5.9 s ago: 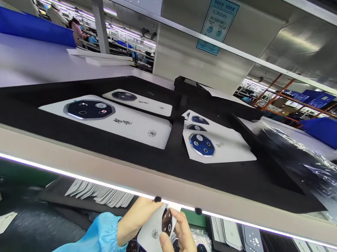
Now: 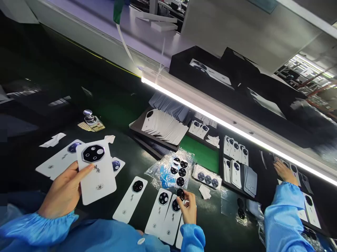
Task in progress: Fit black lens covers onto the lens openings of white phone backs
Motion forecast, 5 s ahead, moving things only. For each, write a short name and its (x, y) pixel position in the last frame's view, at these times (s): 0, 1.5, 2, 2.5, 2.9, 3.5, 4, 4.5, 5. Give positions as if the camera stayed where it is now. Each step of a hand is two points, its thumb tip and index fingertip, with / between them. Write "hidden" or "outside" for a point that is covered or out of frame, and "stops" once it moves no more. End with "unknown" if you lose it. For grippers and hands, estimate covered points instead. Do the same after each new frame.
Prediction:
white phone back: (96, 172) (103, 177) (98, 178) (94, 178) (91, 179) (94, 179) (93, 178) (93, 177) (96, 177)
left hand: (95, 163)/(91, 154) (107, 168)/(104, 161) unknown
right hand: (179, 195)/(181, 191) (220, 172)/(220, 173) (224, 177)/(223, 183) (118, 163)/(121, 161) (113, 158)/(116, 157) (119, 167)/(111, 163) (113, 161)/(116, 160) (114, 157)/(116, 156) (111, 162)/(113, 161)

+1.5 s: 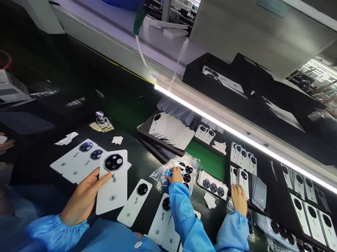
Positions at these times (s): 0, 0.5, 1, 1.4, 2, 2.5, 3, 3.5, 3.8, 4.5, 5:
white phone back: (113, 181) (107, 180) (102, 180) (100, 180) (102, 180) (101, 179) (101, 178) (103, 178) (101, 178) (113, 176) (178, 173)
blue protective lens film: (122, 166) (122, 166) (122, 166) (122, 166) (122, 166) (123, 165) (124, 166) (124, 165) (123, 165) (149, 167) (195, 166)
right hand: (227, 182)/(227, 182) (232, 188)/(231, 194) (125, 165)/(127, 164) (120, 160)/(123, 159) (125, 169)/(118, 164) (120, 163)/(122, 161) (121, 158)/(123, 158) (118, 163)/(120, 162) (112, 170)/(114, 167) (148, 161)/(148, 161) (208, 163)/(202, 165)

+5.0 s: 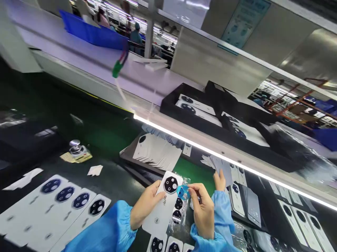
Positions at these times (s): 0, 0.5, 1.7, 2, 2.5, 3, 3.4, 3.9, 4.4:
white phone back: (163, 203) (176, 194) (175, 188) (175, 188) (176, 188) (176, 190) stops
blue protective lens film: (182, 190) (190, 178) (186, 175) (187, 175) (188, 174) (187, 175) (183, 177) stops
left hand: (172, 192)/(169, 189) (184, 184)/(180, 181) (182, 179)/(178, 178) (182, 180)/(179, 177) (184, 176)/(179, 177) (184, 177)/(178, 176) (183, 179)/(178, 177) stops
right hand: (192, 186)/(188, 189) (197, 171)/(194, 175) (190, 165)/(189, 171) (190, 165)/(189, 171) (191, 165)/(190, 171) (190, 164)/(188, 171) (185, 168)/(185, 173) stops

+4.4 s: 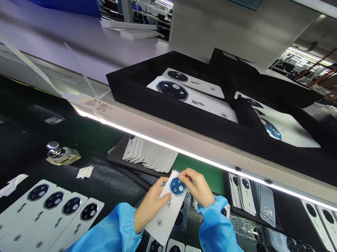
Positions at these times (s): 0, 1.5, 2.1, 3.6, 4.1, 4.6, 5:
white phone back: (167, 206) (167, 208) (165, 210) hidden outside outside outside
blue protective lens film: (177, 186) (177, 186) (175, 188) hidden outside outside outside
small yellow sticker sheet: (53, 161) (53, 161) (53, 161) (53, 161) (53, 161) (53, 161) (43, 157)

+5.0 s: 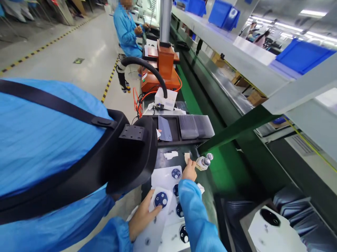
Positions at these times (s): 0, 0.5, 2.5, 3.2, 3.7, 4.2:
white phone back: (153, 220) (164, 225) (161, 187) outside hidden hidden
blue protective lens film: (161, 200) (172, 201) (169, 175) outside hidden hidden
small yellow sticker sheet: (187, 158) (195, 182) hidden (207, 251) outside outside
left hand: (162, 205)/(161, 190) (166, 204)/(168, 189) (167, 172)/(169, 171) (203, 236)/(201, 235) outside outside
right hand: (183, 162)/(186, 160) (196, 190)/(193, 185) unknown

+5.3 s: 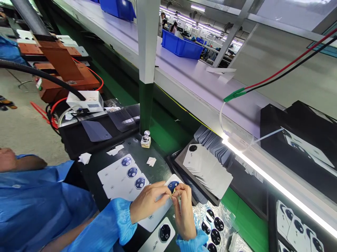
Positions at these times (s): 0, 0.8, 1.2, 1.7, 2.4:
small yellow sticker sheet: (173, 195) (173, 194) (172, 193) (172, 191) (168, 188)
left hand: (165, 192)/(168, 200) (163, 191)/(168, 199) (163, 189)/(166, 197) (163, 189)/(167, 196) (159, 184)/(160, 190)

